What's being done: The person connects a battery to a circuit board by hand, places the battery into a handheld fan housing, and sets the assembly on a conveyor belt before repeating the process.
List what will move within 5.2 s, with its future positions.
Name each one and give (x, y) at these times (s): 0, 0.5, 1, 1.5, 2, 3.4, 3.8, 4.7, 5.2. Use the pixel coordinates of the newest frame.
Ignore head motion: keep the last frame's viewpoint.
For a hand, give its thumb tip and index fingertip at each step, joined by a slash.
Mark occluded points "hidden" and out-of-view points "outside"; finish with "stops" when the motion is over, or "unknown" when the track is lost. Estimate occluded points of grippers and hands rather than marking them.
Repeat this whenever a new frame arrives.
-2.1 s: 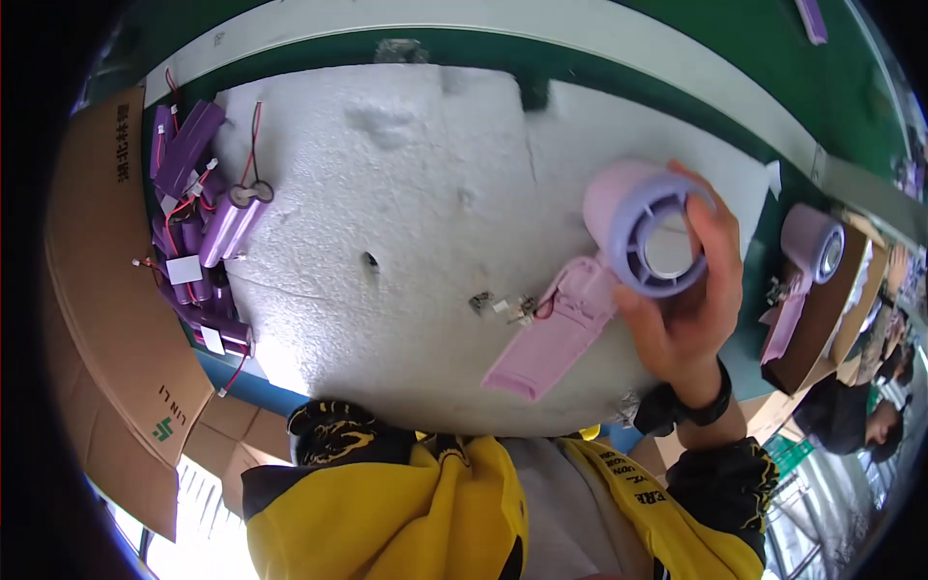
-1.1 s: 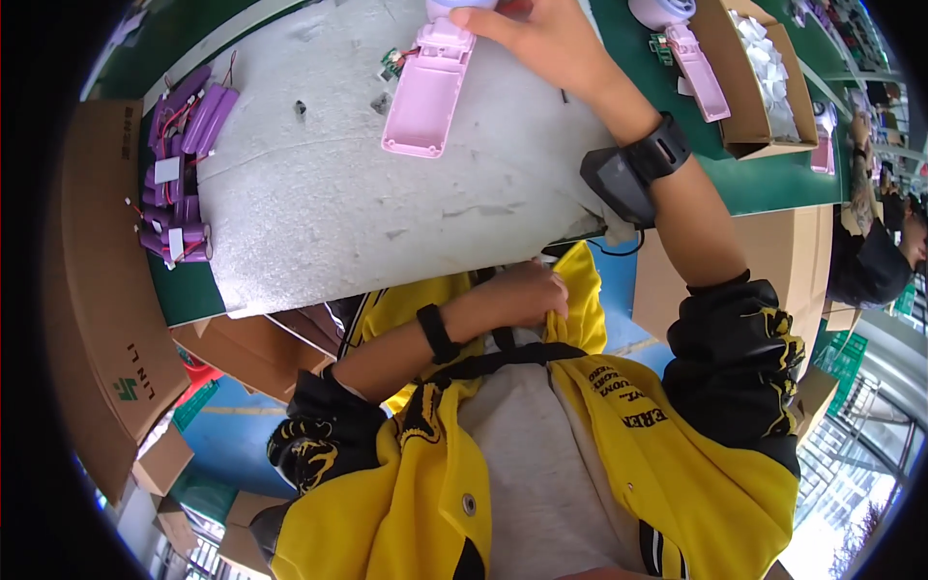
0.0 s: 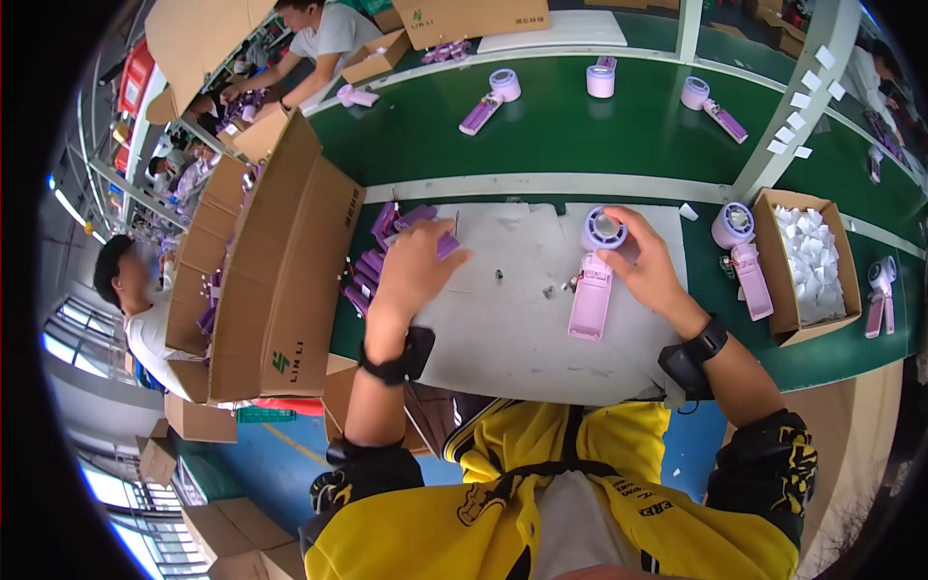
lilac handheld fan housing: (596, 270) (621, 262) stops
purple battery pack with wires: (444, 245) (563, 255) (635, 263) (639, 272) (637, 292) (635, 285) (637, 280) (640, 267) (643, 264)
small green circuit board: (571, 284) (572, 281) (573, 278) (602, 318) (618, 314) (604, 356) (601, 357) (605, 358) (605, 366)
left hand: (467, 266)/(462, 237) (554, 252)/(548, 219) (600, 294)/(601, 258) (600, 299)/(611, 277) (607, 300)/(617, 282) (585, 292)/(606, 273) (590, 292)/(604, 274) (580, 290)/(597, 263) (585, 299)/(590, 267)
right hand: (606, 254)/(610, 213) (597, 265)/(606, 229) (608, 263)/(624, 256) (622, 286)/(635, 277) (624, 299)/(633, 292) (619, 311)/(625, 296) (624, 302)/(624, 287) (624, 300)/(617, 286) (627, 293)/(624, 282)

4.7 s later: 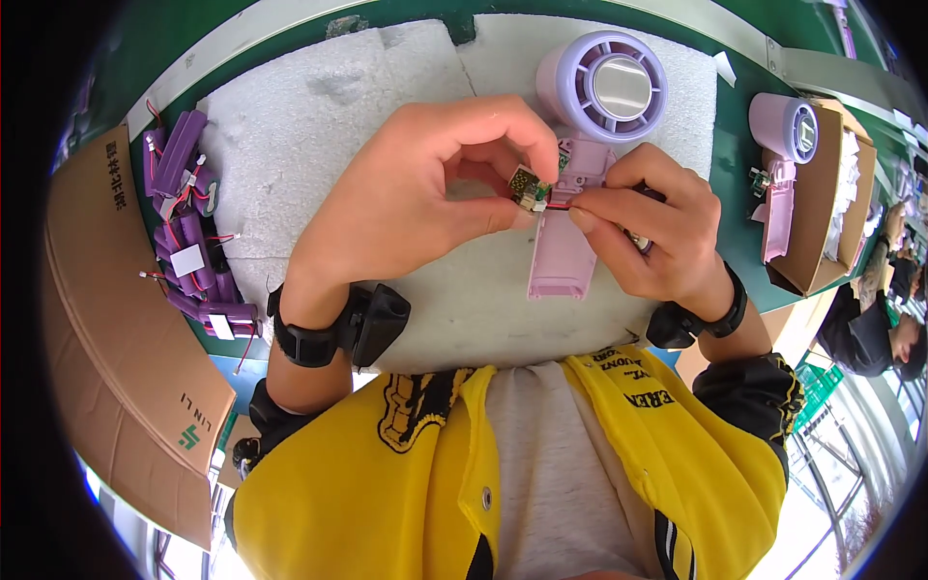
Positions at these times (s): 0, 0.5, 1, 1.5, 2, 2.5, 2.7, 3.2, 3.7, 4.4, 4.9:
purple battery pack with wires: (642, 232) (649, 231) (645, 226) (641, 220) (643, 211) (638, 214) (643, 209) (654, 208) (655, 214) (647, 225) (652, 209)
small green circuit board: (529, 188) (534, 196) (541, 187) (573, 184) (581, 178) (590, 177) (593, 176) (585, 176) (585, 180) (578, 181) hidden
left hand: (511, 220)/(544, 179) (520, 231)/(531, 194) (513, 221)/(550, 176) (518, 197)/(566, 154) (515, 192)/(559, 154) (519, 189)/(562, 165) (522, 193)/(568, 164) (541, 204)/(567, 156) (538, 202)/(564, 141) (526, 203)/(561, 149) (534, 182)/(584, 166)
right hand: (584, 215)/(578, 202) (590, 206)/(590, 196) (591, 211)/(589, 202) (576, 201)/(594, 160) (575, 193)/(601, 153) (577, 197)/(604, 150) (578, 196)/(606, 151) (595, 192)/(621, 161) (597, 195)/(617, 166) (598, 198)/(606, 171) (594, 190)/(613, 159)

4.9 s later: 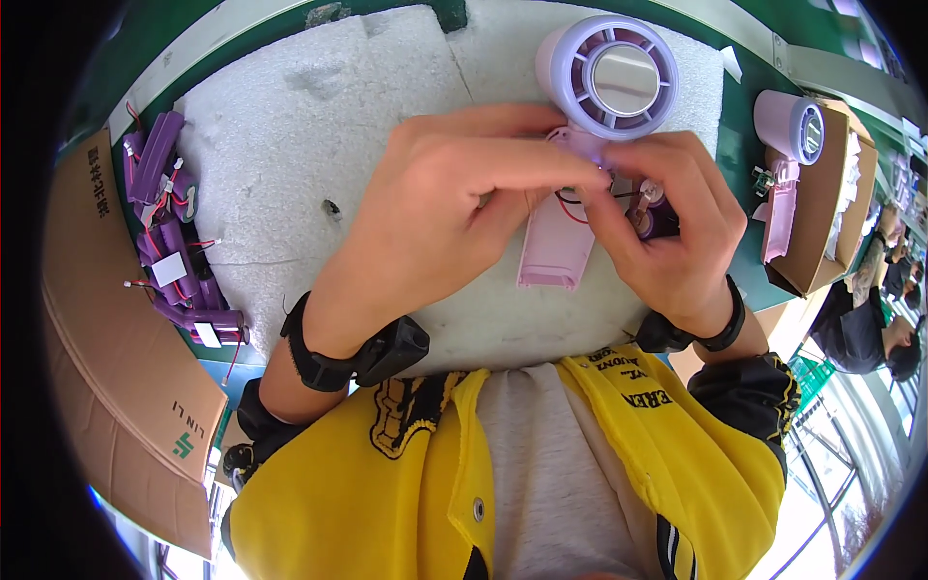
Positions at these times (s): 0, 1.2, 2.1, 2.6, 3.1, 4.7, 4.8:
lilac handheld fan housing: (583, 149) (543, 111) (537, 115) (534, 122) (531, 133) (540, 117) (539, 115)
purple battery pack with wires: (652, 210) (625, 164) (617, 169) (621, 167) (606, 237) (546, 230) (546, 225)
white adhesive backing paper: hidden (641, 153) (653, 150) (839, 38) (834, 17) stops
left hand: (528, 181)/(581, 164) (473, 168)/(553, 125) (479, 175)/(550, 137) (498, 176)/(552, 139) (506, 184)/(553, 141) (508, 180)/(567, 129) (500, 176)/(562, 130)
right hand: (591, 188)/(611, 157) (656, 195)/(665, 173) (651, 199)/(658, 189) (738, 119)/(750, 99) (602, 248)/(581, 197) (560, 271)/(551, 207) (563, 266)/(562, 212)

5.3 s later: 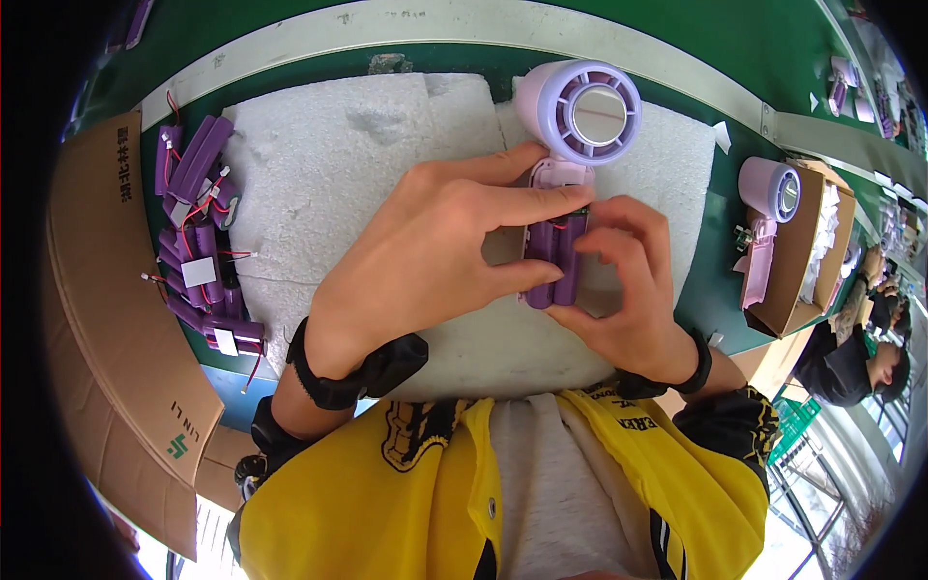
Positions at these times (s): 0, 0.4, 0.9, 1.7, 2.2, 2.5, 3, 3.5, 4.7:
lilac handheld fan housing: (563, 178) (556, 179) (555, 164) outside stops
purple battery pack with wires: (554, 261) (544, 257) (544, 242) outside stops
small green circuit board: (563, 217) (543, 210) (544, 180) hidden hidden hidden hidden hidden hidden
lilac handheld fan housing: hidden hidden hidden outside outside outside (606, 191) (578, 199) (614, 226)
purple battery pack with wires: hidden hidden hidden hidden hidden hidden hidden (199, 212) (614, 209)
small green circuit board: hidden hidden hidden hidden hidden hidden (575, 143) (515, 150) (521, 164)
left hand: (522, 248)/(576, 189) (522, 245)/(568, 182) (539, 223)/(579, 162) (553, 156)/(567, 115) (584, 146)/(596, 125) (568, 106)/(577, 86) (324, 103)/(325, 82) (214, 214)/(205, 203) (530, 196)/(537, 166)
right hand: (548, 299)/(572, 242) (539, 272)/(561, 207) (556, 259)/(561, 203) outside outside outside (614, 195)/(607, 162) (560, 184)/(560, 163) (581, 189)/(590, 173)

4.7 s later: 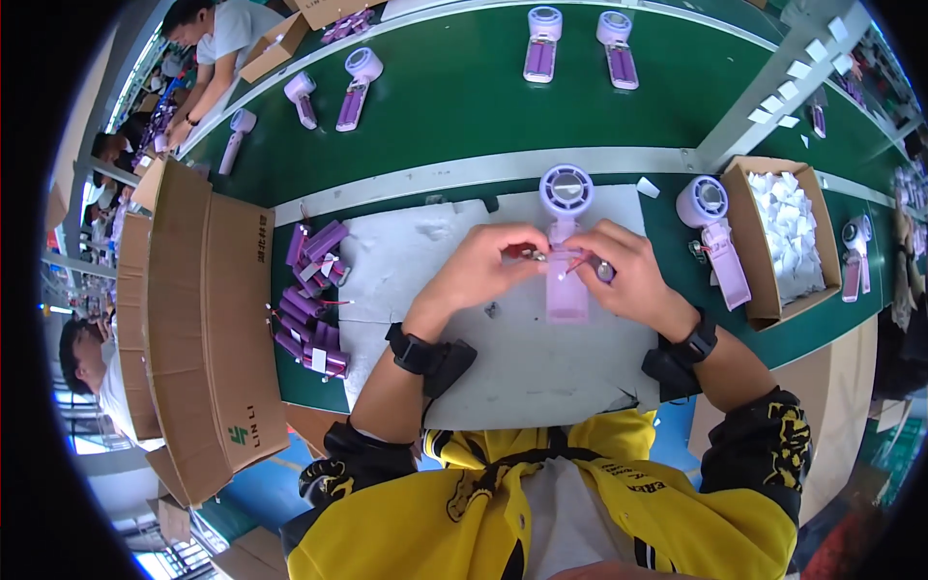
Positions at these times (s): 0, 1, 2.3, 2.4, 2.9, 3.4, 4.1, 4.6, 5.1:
purple battery pack with wires: (602, 270) (603, 286) (613, 271) (610, 265) (611, 292) stops
small green circuit board: (532, 254) (550, 283) (538, 282) (538, 279) (537, 269) (534, 267) (539, 262) stops
left hand: (543, 276)/(543, 253) (540, 289)/(558, 279) (548, 265)/(548, 274) (547, 266)/(550, 271) (550, 281)/(558, 266) (554, 281)/(559, 265) (539, 285)/(553, 254) (542, 284)/(547, 256) (545, 280)/(555, 253)
right hand: (576, 263)/(574, 246) (581, 294)/(574, 284) (573, 284)/(569, 268) (574, 281)/(569, 267) (572, 288)/(572, 280) (576, 282)/(573, 272) (576, 284)/(564, 272) (575, 285)/(573, 274) (575, 286)/(574, 275)

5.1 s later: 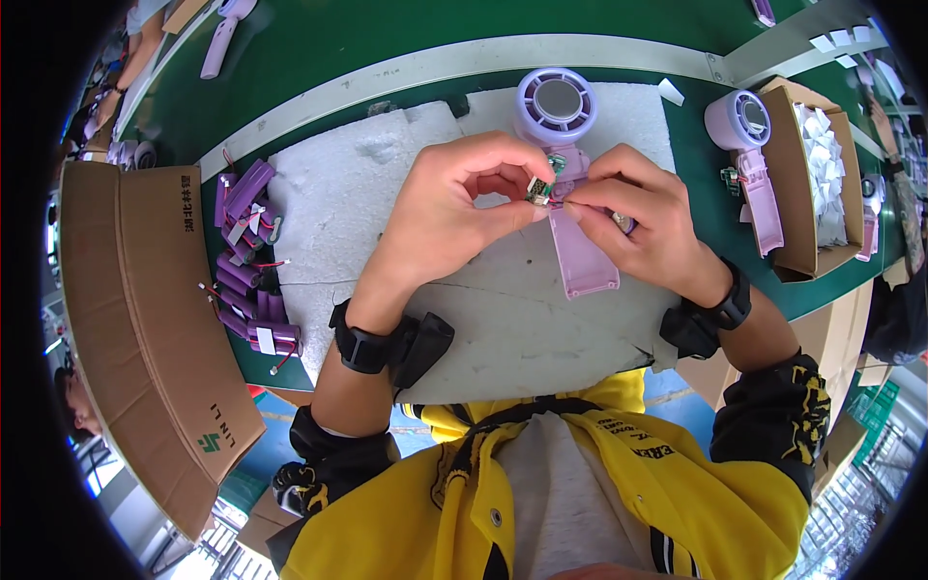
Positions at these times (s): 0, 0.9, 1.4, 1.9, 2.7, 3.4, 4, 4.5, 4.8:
lilac handheld fan housing: (567, 170) (567, 170) (567, 170) (567, 170) (567, 170) (567, 170) (531, 163) stops
purple battery pack with wires: (624, 220) (622, 212) (618, 210) (622, 203) (641, 204) (641, 201) (617, 179) (600, 177) (599, 179)
small green circuit board: (539, 190) (573, 191) (576, 185) (580, 182) (577, 192) (582, 188) (548, 169) stops
left hand: (537, 213)/(551, 178) (534, 206)/(564, 176) (533, 204)/(562, 174) (539, 200)/(564, 174) (546, 205)/(570, 177) (553, 195)/(583, 174) (523, 175)/(558, 150) (529, 180)/(559, 149) (530, 182)/(561, 150)
right hand: (575, 217)/(575, 205) (573, 210)/(580, 170) (569, 206)/(576, 163) (574, 199)/(577, 158) (594, 200)/(598, 180) (597, 197)/(602, 171) (620, 209)/(597, 165) (619, 197)/(622, 191) (620, 200)/(624, 198)

